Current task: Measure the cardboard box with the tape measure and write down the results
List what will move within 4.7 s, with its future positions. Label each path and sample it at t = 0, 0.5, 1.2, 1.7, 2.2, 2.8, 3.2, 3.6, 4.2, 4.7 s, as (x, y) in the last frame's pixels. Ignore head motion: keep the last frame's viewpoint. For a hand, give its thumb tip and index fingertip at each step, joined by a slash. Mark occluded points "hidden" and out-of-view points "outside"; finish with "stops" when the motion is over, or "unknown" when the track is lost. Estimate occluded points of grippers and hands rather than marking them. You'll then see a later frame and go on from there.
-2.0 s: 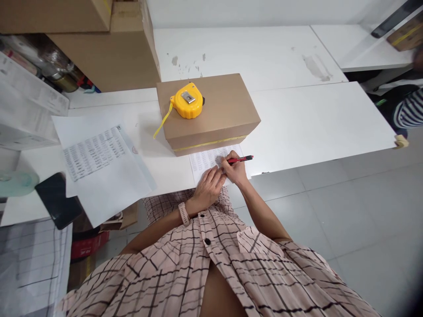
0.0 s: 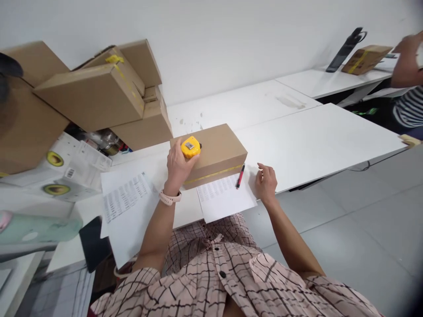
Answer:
yellow tape measure: (191, 147) (207, 173) (148, 155) (160, 153) (218, 178) (233, 190) (182, 200) (166, 166) (205, 185) (210, 193)
cardboard box with yellow tape: (211, 155) (211, 155) (211, 155) (211, 155) (211, 155) (211, 155) (211, 155) (207, 150) (201, 136) (199, 138)
left hand: (196, 155)/(184, 140) (206, 175)/(201, 160) (141, 150)/(146, 152) (153, 150)/(155, 150) (222, 185)/(225, 178) (237, 185)/(235, 180) (194, 206)/(178, 189) (171, 165)/(165, 156) (211, 190)/(209, 176) (216, 199)/(214, 185)
right hand: (261, 173)/(256, 165) (234, 162)/(225, 163) (233, 133)/(235, 136) (236, 131)/(240, 138) (204, 121)/(205, 128) (200, 129)/(205, 133) (249, 119)/(242, 126) (227, 124)/(229, 125) (217, 110)/(214, 115) (204, 109)/(211, 111)

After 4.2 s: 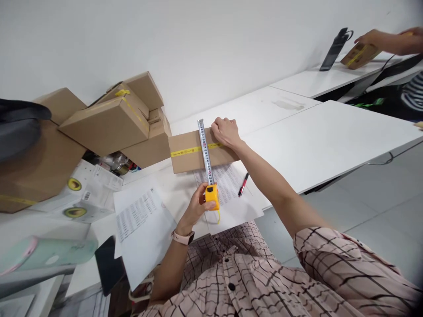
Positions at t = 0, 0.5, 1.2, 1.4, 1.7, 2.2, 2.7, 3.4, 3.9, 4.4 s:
yellow tape measure: (211, 196) (218, 204) (223, 204) (223, 204) (217, 223) (222, 227) (228, 235) (195, 162) stops
cardboard box with yellow tape: (202, 150) (201, 151) (200, 153) (200, 153) (201, 160) (207, 165) stops
red and black pen: (243, 184) (243, 184) (243, 184) (243, 184) (243, 184) (243, 184) (243, 184) (252, 181) stops
left hand: (216, 202)/(214, 187) (222, 210)/(220, 196) (230, 213)/(223, 195) (229, 215)/(222, 196) (224, 235)/(216, 209) (229, 242)/(220, 214) (233, 251)/(223, 216) (204, 169)/(195, 157) (243, 218)/(242, 203) (244, 230)/(246, 209)
right hand: (215, 124)/(213, 128) (203, 124)/(210, 125) (202, 127)/(212, 128) (202, 126)/(212, 129) (205, 137)/(215, 136) (230, 166)/(226, 160) (242, 205)/(239, 216) (252, 178)/(249, 173) (257, 180)/(250, 181) (261, 181)/(260, 183)

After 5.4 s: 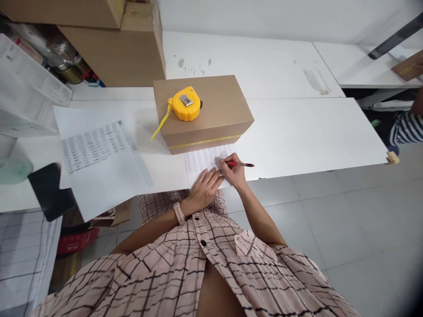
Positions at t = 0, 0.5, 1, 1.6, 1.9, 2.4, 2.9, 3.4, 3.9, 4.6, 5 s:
yellow tape measure: (186, 104) (186, 104) (186, 104) (186, 104) (186, 104) (186, 104) (186, 104) (186, 104) (186, 104) (213, 154) (195, 158)
red and black pen: (238, 164) (235, 164) (237, 163) (239, 163) (238, 162) (238, 163) (238, 162) (239, 163) (246, 161) (272, 185) (272, 185)
right hand: (221, 160)/(226, 164) (220, 162)/(226, 167) (222, 161)/(228, 166) (222, 161)/(229, 166) (222, 161)/(229, 166) (222, 161)/(229, 166) (223, 161)/(229, 166) (223, 161)/(230, 166) (243, 157)/(240, 150) (249, 152)/(239, 146) (233, 153)/(229, 147)

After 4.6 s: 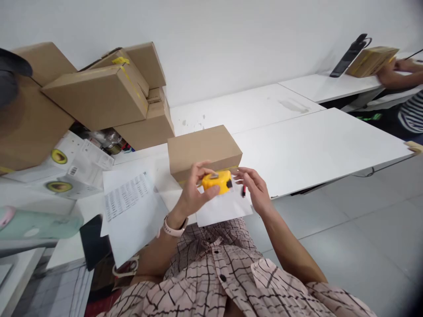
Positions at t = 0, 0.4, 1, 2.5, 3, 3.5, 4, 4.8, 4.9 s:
yellow tape measure: (217, 182) (203, 188) (148, 160) (224, 191) (173, 200) (164, 163) (216, 199) (218, 201) (211, 207)
cardboard box with yellow tape: (204, 152) (204, 152) (204, 152) (204, 152) (204, 152) (204, 148) (201, 145) stops
left hand: (218, 185)/(207, 162) (198, 187)/(193, 169) (144, 151)/(144, 153) (225, 186)/(227, 182) (177, 204)/(168, 188) (167, 165)/(162, 153) (220, 203)/(215, 187) (222, 209)/(217, 188) (213, 215)/(210, 189)
right hand: (246, 175)/(238, 172) (229, 178)/(226, 174) (229, 135)/(232, 135) (197, 130)/(204, 135) (242, 131)/(237, 137) (223, 123)/(223, 124) (216, 116)/(212, 123) (209, 112)/(210, 119) (209, 112)/(209, 119)

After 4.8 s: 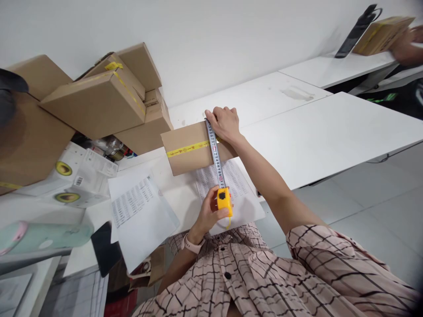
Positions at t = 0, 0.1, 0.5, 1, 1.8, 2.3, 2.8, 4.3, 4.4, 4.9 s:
yellow tape measure: (223, 202) (216, 209) (202, 223) (217, 233) (187, 158) stops
cardboard box with yellow tape: (199, 146) (198, 146) (205, 161) stops
red and black pen: (252, 190) (252, 190) (252, 190) (252, 190) (254, 175) (259, 195) (245, 188) (241, 184) stops
left hand: (228, 211)/(221, 189) (219, 218)/(214, 191) (210, 235)/(198, 207) (223, 248)/(218, 213) (195, 167)/(182, 149) (239, 220)/(237, 202) (237, 217)/(237, 201) stops
right hand: (206, 111)/(208, 118) (206, 111)/(208, 118) (214, 161)/(217, 157) (262, 177)/(256, 181) (254, 179)/(252, 173) (258, 188)/(256, 195) (231, 186)/(239, 190) (233, 185)/(242, 189) stops

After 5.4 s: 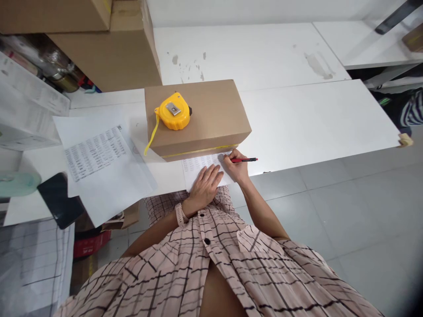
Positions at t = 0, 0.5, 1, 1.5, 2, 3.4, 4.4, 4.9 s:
yellow tape measure: (174, 112) (174, 112) (174, 112) (175, 113) (209, 169) (126, 110) (208, 173) (149, 170)
red and black pen: (242, 160) (243, 160) (257, 168) (265, 165) stops
left hand: (218, 187)/(222, 173) (218, 186)/(222, 173) (218, 188)/(222, 173) (189, 133)/(172, 104) (219, 186)/(209, 145) (108, 92)/(115, 98) (214, 180)/(217, 166) (158, 184)/(142, 156)
right hand: (225, 156)/(232, 162) (226, 157)/(233, 162) (240, 152)/(244, 158) (260, 152)/(254, 143) (248, 156)/(231, 156) (236, 98)/(239, 113) (200, 79)/(212, 88) (274, 91)/(252, 94)

